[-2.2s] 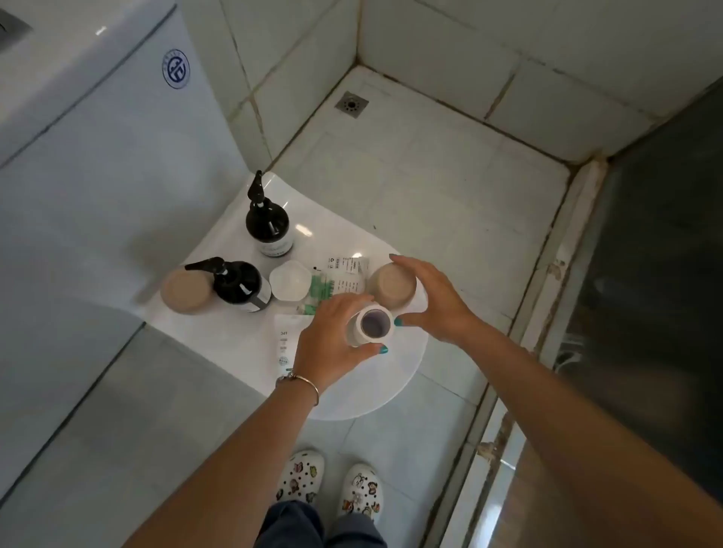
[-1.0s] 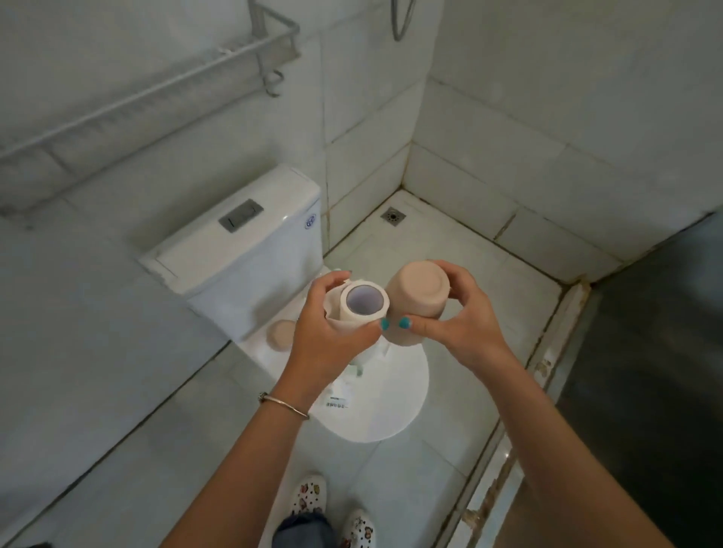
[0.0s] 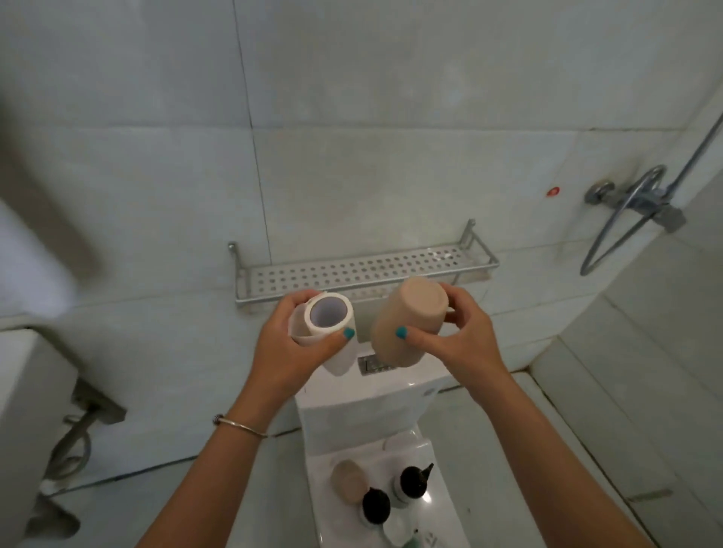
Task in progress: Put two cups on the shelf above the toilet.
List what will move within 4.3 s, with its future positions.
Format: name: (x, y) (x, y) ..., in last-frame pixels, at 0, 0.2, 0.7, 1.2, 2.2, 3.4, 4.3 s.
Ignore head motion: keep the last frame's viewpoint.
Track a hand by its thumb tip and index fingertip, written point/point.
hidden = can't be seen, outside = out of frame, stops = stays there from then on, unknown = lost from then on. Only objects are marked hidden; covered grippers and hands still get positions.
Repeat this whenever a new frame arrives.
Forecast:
white toilet paper roll: (328, 325) (281, 294) (268, 265) (268, 266) (272, 265) (256, 262) (256, 262)
beige cup: (409, 320) (382, 279) (328, 245) (327, 262) (316, 260) (314, 237) (314, 255)
left hand: (347, 336)/(324, 299) (306, 295)/(275, 262) (282, 259)/(256, 239) (281, 261)/(258, 237) (276, 263)/(254, 220) (317, 245)/(295, 195) (284, 264)/(259, 215)
right hand: (399, 334)/(426, 288) (373, 289)/(396, 241) (311, 243)/(332, 213) (312, 264)/(329, 232) (300, 269)/(316, 229) (319, 264)/(331, 226) (301, 275)/(316, 229)

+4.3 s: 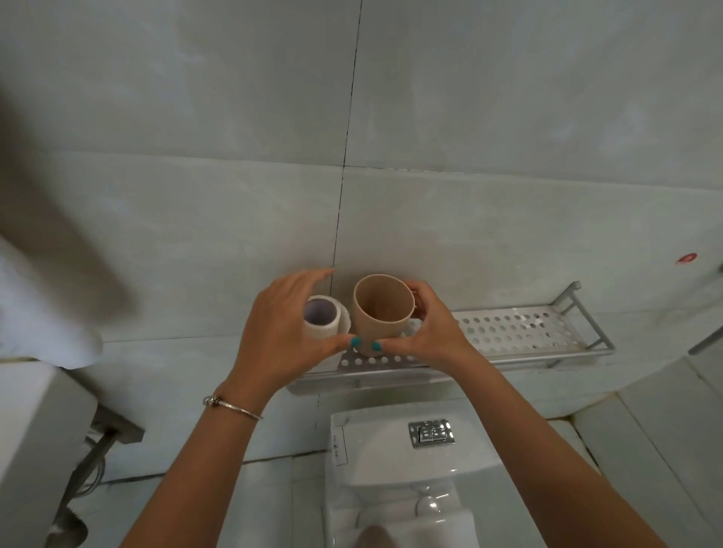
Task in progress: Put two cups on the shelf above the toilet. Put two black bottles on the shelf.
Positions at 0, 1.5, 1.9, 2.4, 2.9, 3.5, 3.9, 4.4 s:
beige cup: (383, 311) (367, 312) stops
beige cup: (375, 538) (375, 538) (375, 538) (375, 538) outside outside (516, 493) (567, 395)
black pump bottle: hidden outside outside outside outside outside outside (709, 472)
left hand: (358, 341)/(331, 269) (371, 420)/(336, 348) outside outside outside outside outside/(584, 504) (715, 482)/(649, 392)
right hand: (372, 347)/(393, 285) (464, 451)/(482, 380) outside outside outside outside outside/(643, 539) (702, 486)/(712, 421)

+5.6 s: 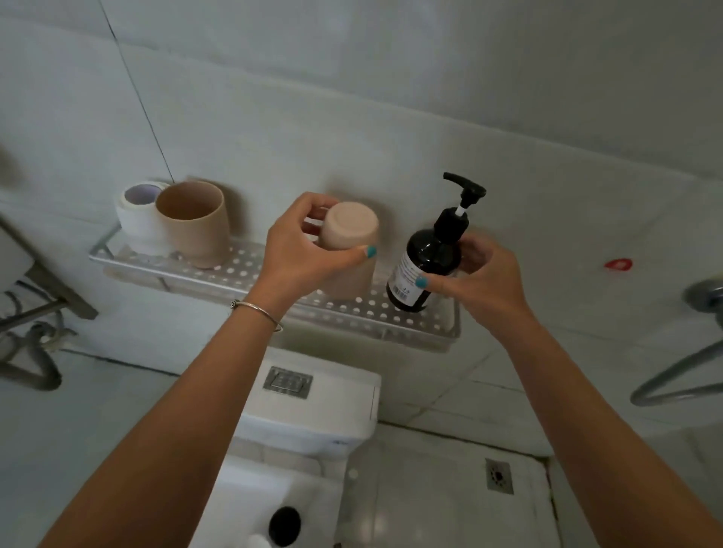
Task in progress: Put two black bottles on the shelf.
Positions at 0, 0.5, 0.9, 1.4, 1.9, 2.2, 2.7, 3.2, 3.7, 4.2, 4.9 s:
beige cup: (348, 249) (348, 255) (334, 253) (276, 217) (285, 194) (270, 190) (249, 190) (247, 213) (262, 229) stops
black pump bottle: (426, 264) (425, 279) (434, 274) stops
left hand: (371, 248)/(340, 207) (365, 265)/(337, 221) (353, 258)/(327, 207) (298, 240)/(272, 158) (259, 223)/(236, 178) (251, 211)/(253, 189) (255, 211)/(206, 143) (237, 247)/(229, 186) (204, 240)/(152, 181) (205, 241)/(160, 180) (184, 247)/(141, 198)
right hand: (417, 283)/(439, 242) (413, 299)/(438, 253) (423, 298)/(477, 243) (263, 266)/(304, 181) (278, 227)/(323, 162) (275, 229)/(320, 167) (255, 243)/(287, 164) (231, 244)/(268, 170) (251, 257)/(280, 205) (245, 262)/(281, 217) (244, 271)/(285, 226)

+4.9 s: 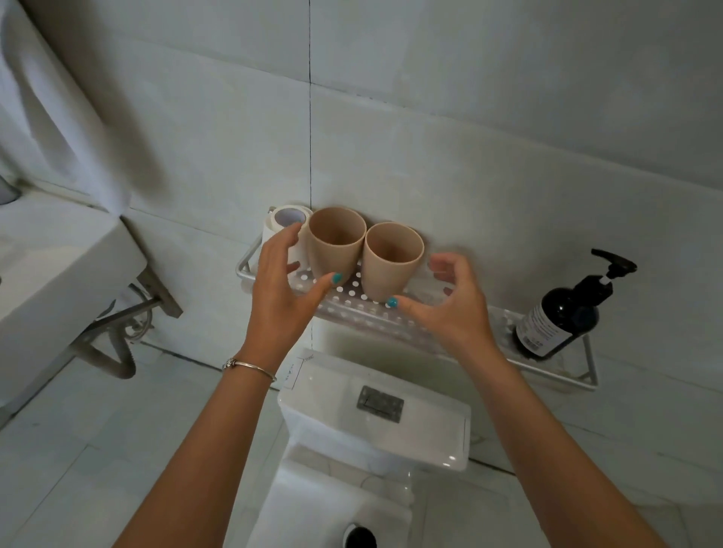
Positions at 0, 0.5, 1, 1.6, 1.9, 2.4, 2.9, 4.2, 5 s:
black pump bottle: (359, 538) (359, 538) (359, 538) (360, 546) (359, 546) (367, 545) (381, 508) (489, 296) (484, 300)
small white dish: hidden outside outside outside outside outside (314, 502) (420, 314) (424, 309)
left hand: (337, 274)/(303, 225) (314, 523)/(303, 476) outside outside/(316, 545) outside outside/(316, 535) (342, 531)/(306, 459) (448, 339)/(411, 287) (449, 335)/(415, 282)
right hand: (389, 300)/(428, 258) outside/(380, 508) outside outside/(368, 528) outside/(367, 531) outside/(376, 526) (362, 538)/(400, 485) (470, 310)/(505, 272) (472, 326)/(507, 291)

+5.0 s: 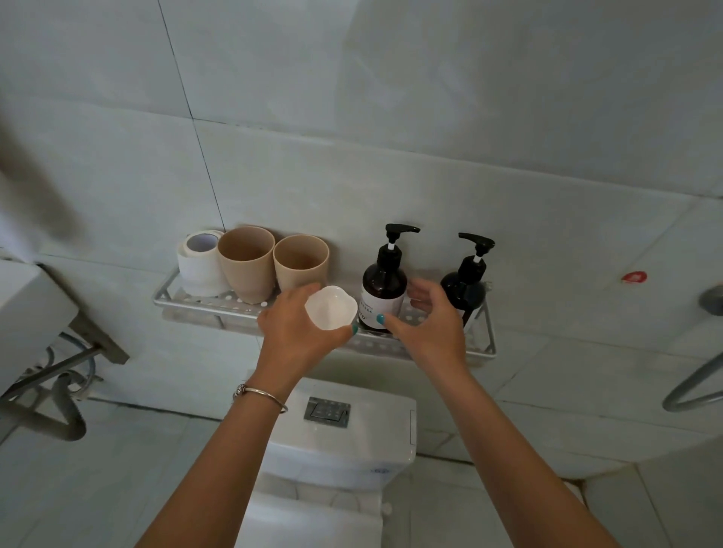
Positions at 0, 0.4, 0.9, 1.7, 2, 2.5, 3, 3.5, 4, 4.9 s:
black pump bottle: (383, 292) (390, 291) (390, 291) (390, 291) (383, 289) (416, 289) (414, 290) (414, 290) (414, 290) (419, 288)
small white dish: (331, 308) (357, 306) (352, 309) (335, 309) (325, 308) (350, 296) (369, 300) stops
left hand: (357, 328)/(323, 286) (379, 330)/(353, 286) (374, 331)/(344, 285) (360, 330)/(326, 284) (351, 328)/(316, 283) (372, 318)/(346, 281) (380, 323)/(361, 296) (382, 323)/(365, 278) (431, 301)/(400, 243) (425, 304)/(399, 266)
right hand: (379, 317)/(407, 281) (438, 316)/(479, 300) (445, 315)/(477, 284) (387, 316)/(427, 278) (364, 303)/(404, 275) (397, 301)/(438, 286) (412, 319)/(447, 299) (444, 328)/(477, 303) (464, 310)/(494, 280) (461, 305)/(485, 280)

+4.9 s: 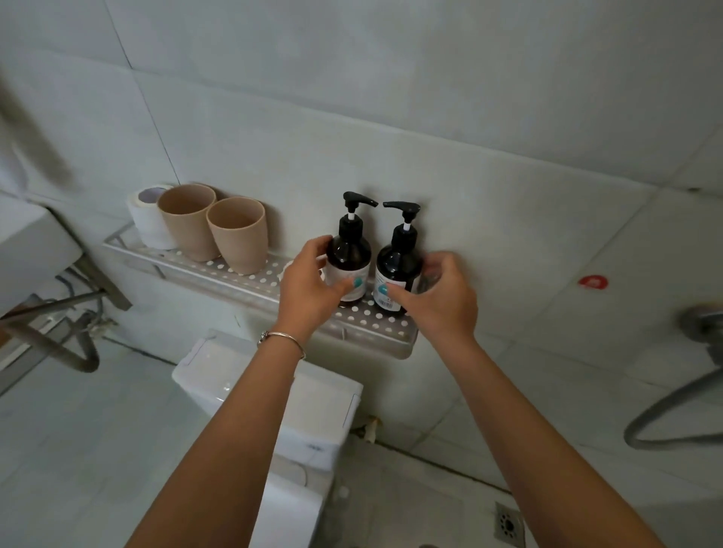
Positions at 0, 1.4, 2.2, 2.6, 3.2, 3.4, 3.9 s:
left hand: (353, 281)/(333, 238) (356, 276)/(336, 244) (359, 283)/(343, 246) (364, 284)/(350, 246) (359, 288)/(349, 248) (359, 291)/(347, 250) (268, 325)/(248, 284)
right hand: (386, 286)/(420, 264) (378, 286)/(418, 262) (386, 289)/(422, 265) (390, 289)/(427, 268) (388, 295)/(427, 264) (385, 298)/(427, 271) (340, 346)/(364, 310)

